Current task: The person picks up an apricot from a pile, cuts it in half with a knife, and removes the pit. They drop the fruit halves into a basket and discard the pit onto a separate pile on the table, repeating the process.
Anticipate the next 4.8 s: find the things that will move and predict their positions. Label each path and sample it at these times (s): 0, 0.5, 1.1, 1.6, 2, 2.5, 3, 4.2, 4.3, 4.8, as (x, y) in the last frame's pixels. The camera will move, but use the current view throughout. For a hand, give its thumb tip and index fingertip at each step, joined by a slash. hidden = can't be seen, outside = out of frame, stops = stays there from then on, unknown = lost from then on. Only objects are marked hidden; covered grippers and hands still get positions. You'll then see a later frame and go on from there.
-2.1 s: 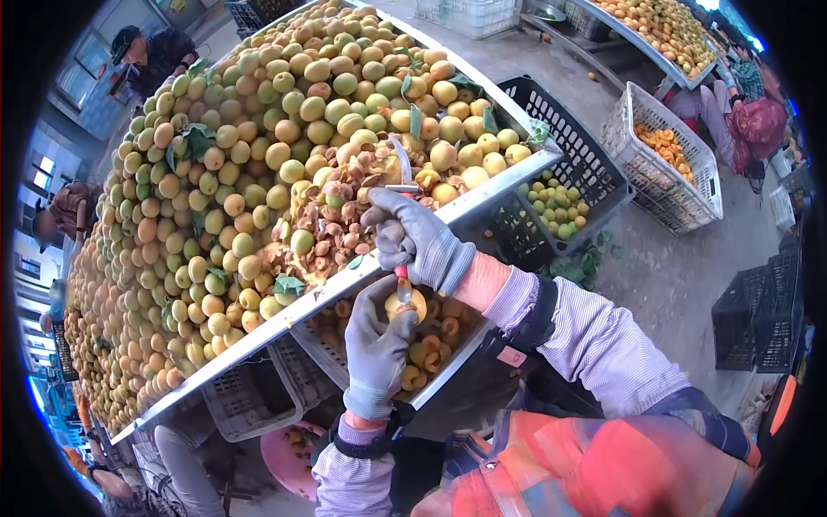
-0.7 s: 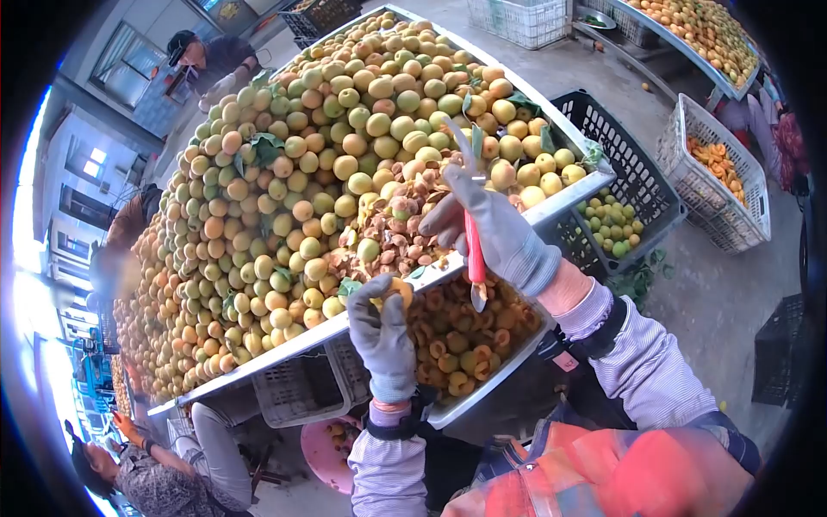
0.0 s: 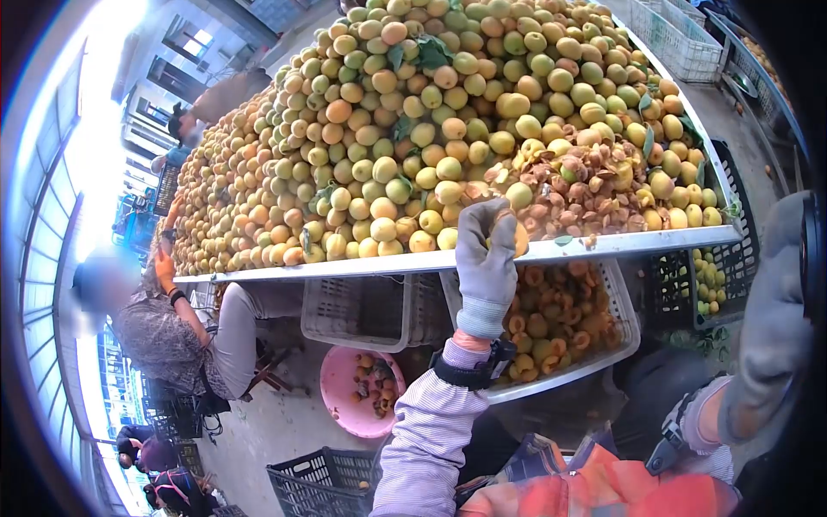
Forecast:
orange apricot half: (517, 238) (572, 303) (540, 261) (553, 271) (556, 271) (558, 272) (556, 271) (468, 217) (482, 222) (487, 225)
left hand: (503, 217)/(497, 206) (583, 286)/(580, 267) (538, 242)/(534, 225) (561, 257)/(556, 237) (567, 259)/(562, 238) (568, 263)/(556, 243) (565, 258)/(554, 239) (485, 205)/(471, 191) (495, 215)/(487, 195) (500, 218)/(493, 199)

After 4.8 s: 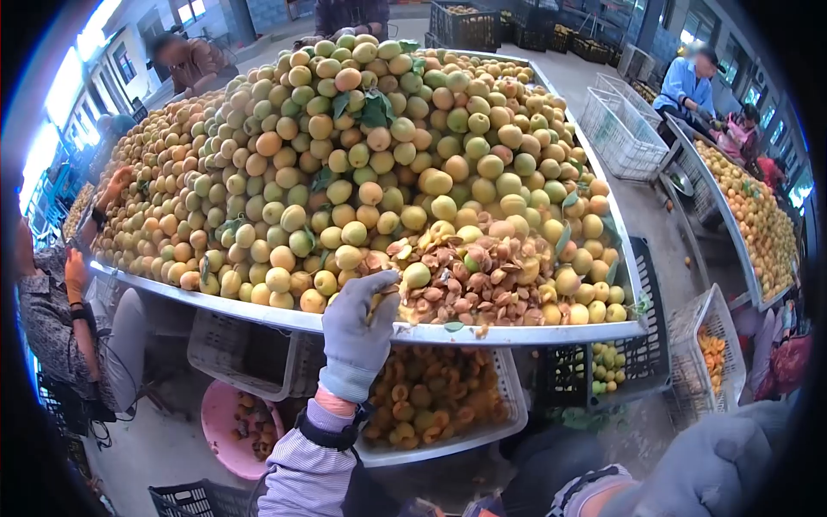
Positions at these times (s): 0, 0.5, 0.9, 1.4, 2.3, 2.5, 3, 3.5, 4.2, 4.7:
red-handled pitting knife: hidden hidden (682, 368) (642, 334) (470, 316) (447, 323) (457, 334) (437, 341) (426, 343) (413, 348)
orange apricot half: (380, 302) (381, 292) (409, 362) (358, 292) hidden hidden hidden hidden hidden hidden
yellow-orange apricot: hidden hidden hidden hidden (270, 246) (294, 249) (408, 307) (399, 305) (411, 307) (399, 314)
left hand: (394, 297)/(391, 278) (400, 286)/(397, 269) (437, 367)/(444, 356) (381, 279)/(378, 263) (281, 251)/(263, 234) (285, 265)/(285, 222) (403, 332)/(389, 256) (404, 329)/(381, 257) (410, 315)/(396, 275) (367, 305)/(409, 302)
right hand: (794, 314)/(794, 340) (787, 331)/(786, 360) (711, 312)/(707, 330) (687, 292)/(666, 283) (451, 327)/(428, 336) (437, 337)/(414, 344) (447, 346)/(438, 362) (426, 356)/(432, 360) (419, 354)/(424, 354) (404, 364)/(413, 352)

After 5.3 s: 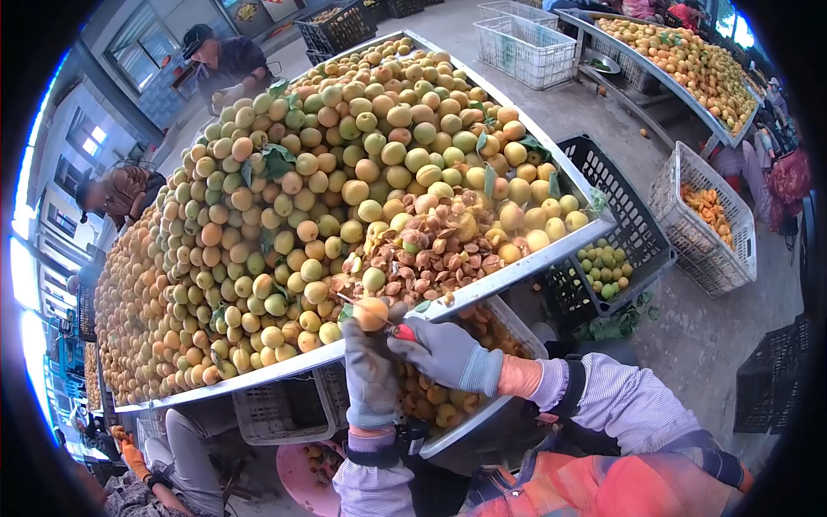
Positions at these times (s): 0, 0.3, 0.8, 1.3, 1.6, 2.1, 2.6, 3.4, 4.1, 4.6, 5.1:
red-handled pitting knife: (399, 331) (396, 333) (394, 335) (388, 339) (408, 325) (421, 291) (430, 277) (475, 239) (452, 270) (467, 258) (481, 248)
yellow-orange apricot: (371, 314) (367, 316) (362, 317) (364, 319) (351, 318) (391, 324) (416, 315) (419, 334) hidden hidden hidden
left hand: (347, 322)/(384, 309) (355, 321)/(373, 304) (360, 319)/(378, 308) (353, 318)/(368, 313) (352, 318)/(353, 299) (399, 331)/(384, 306) (397, 343)/(371, 303) (421, 341)/(414, 303) (460, 352)/(464, 339) unknown
right hand: (395, 347)/(407, 336) (395, 351)/(399, 336) (389, 353)/(396, 343) (390, 349)/(394, 384) (388, 340)/(400, 351) (405, 298)/(401, 307) (415, 283)/(415, 306) (447, 246)/(430, 255) (428, 263)/(425, 285) unknown

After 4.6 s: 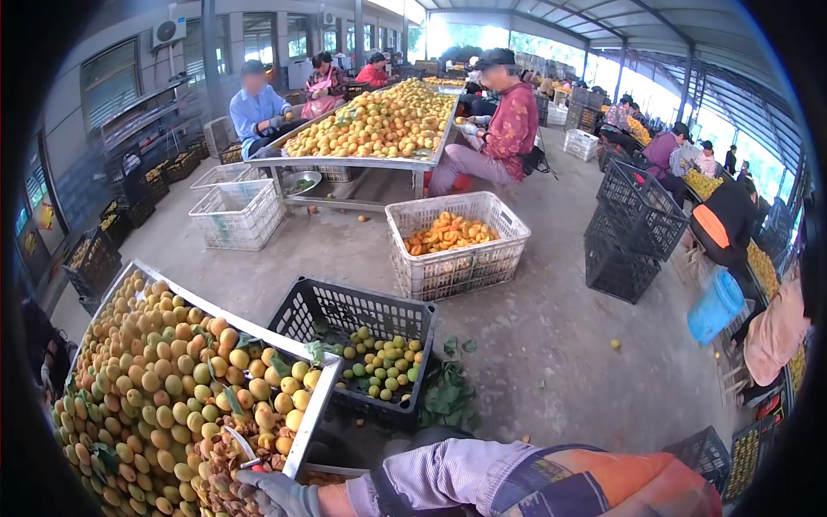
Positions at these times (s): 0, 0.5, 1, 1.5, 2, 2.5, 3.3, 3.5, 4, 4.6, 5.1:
red-handled pitting knife: (245, 481) (248, 467) (223, 452) (219, 453) (221, 458) (226, 484) outside outside outside stops

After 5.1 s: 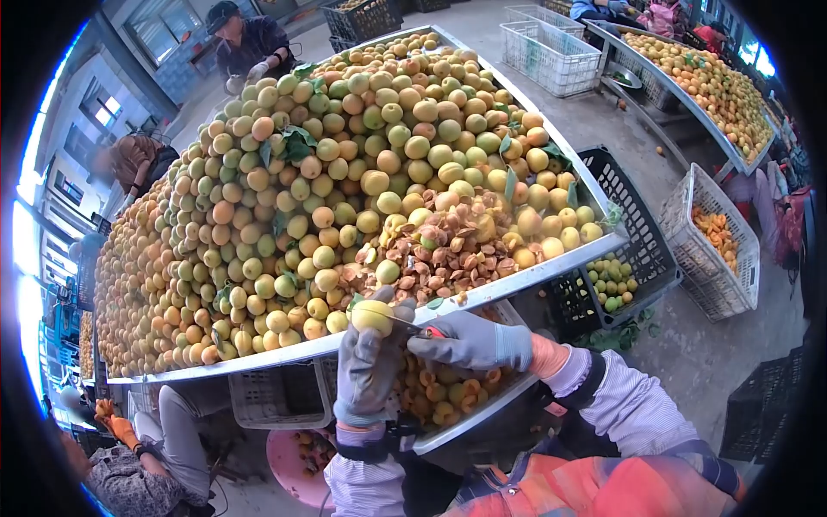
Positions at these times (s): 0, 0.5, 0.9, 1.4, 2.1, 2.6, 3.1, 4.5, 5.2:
red-handled pitting knife: (429, 332) (433, 333) (436, 336) (441, 340) (436, 334) (438, 334) (455, 278) (448, 286) (502, 267)
yellow-green apricot: (372, 318) (379, 320) (381, 327) (389, 332) (388, 321) (392, 318) (430, 323) (394, 336) (449, 362)
left hand: (359, 330)/(383, 295) (368, 332)/(391, 291) (379, 341)/(391, 294) (406, 345)/(398, 302) (399, 325)/(397, 299) (400, 323)/(401, 300) (447, 332)/(411, 294) (366, 321)/(410, 320) (427, 336)/(468, 349)
right hand: (409, 345)/(433, 362) (415, 349)/(433, 362) (418, 356)/(439, 370) (423, 365)/(435, 366) (420, 359)/(418, 355) (417, 355)/(424, 358) (433, 286)/(445, 302) (430, 282)/(427, 313) (468, 267)/(457, 306)

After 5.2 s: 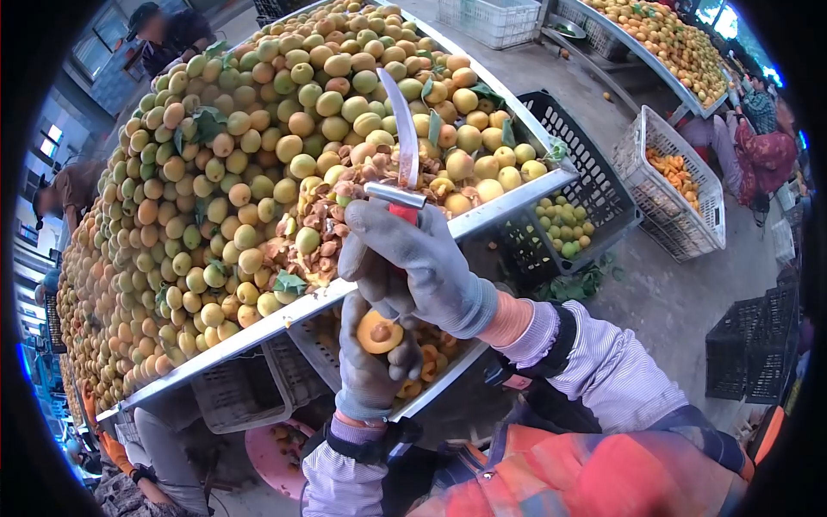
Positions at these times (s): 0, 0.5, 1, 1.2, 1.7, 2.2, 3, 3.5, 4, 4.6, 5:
red-handled pitting knife: (404, 207) (390, 216) (356, 301) (366, 276) (405, 214) (394, 217) (345, 311) (373, 178) (355, 207) (312, 253) (321, 264)
yellow-green apricot: (380, 332) (401, 337) (406, 338) (407, 339) (398, 332) (398, 334) hidden hidden hidden hidden hidden
pale yellow apricot: hidden hidden hidden hidden hidden hidden hidden hidden hidden (163, 280) (223, 290)
left hand: (351, 305)/(400, 315) (370, 308)/(421, 326) (424, 359)/(427, 342) (409, 333)/(420, 333) (371, 305)/(413, 317) (365, 300)/(410, 321) (303, 295)/(341, 297) (369, 322)/(358, 302) (206, 287)/(192, 266) (169, 279)/(152, 276) (209, 299)/(207, 278)
right hand: (357, 212)/(356, 264) (356, 226)/(368, 285) (322, 343)/(336, 333) (324, 290)/(347, 316) (380, 203)/(387, 248) (368, 210)/(375, 250) (328, 335)/(340, 307) (337, 197)/(339, 178) (325, 222)/(330, 222) (298, 265)/(302, 264) (309, 284)/(300, 236)

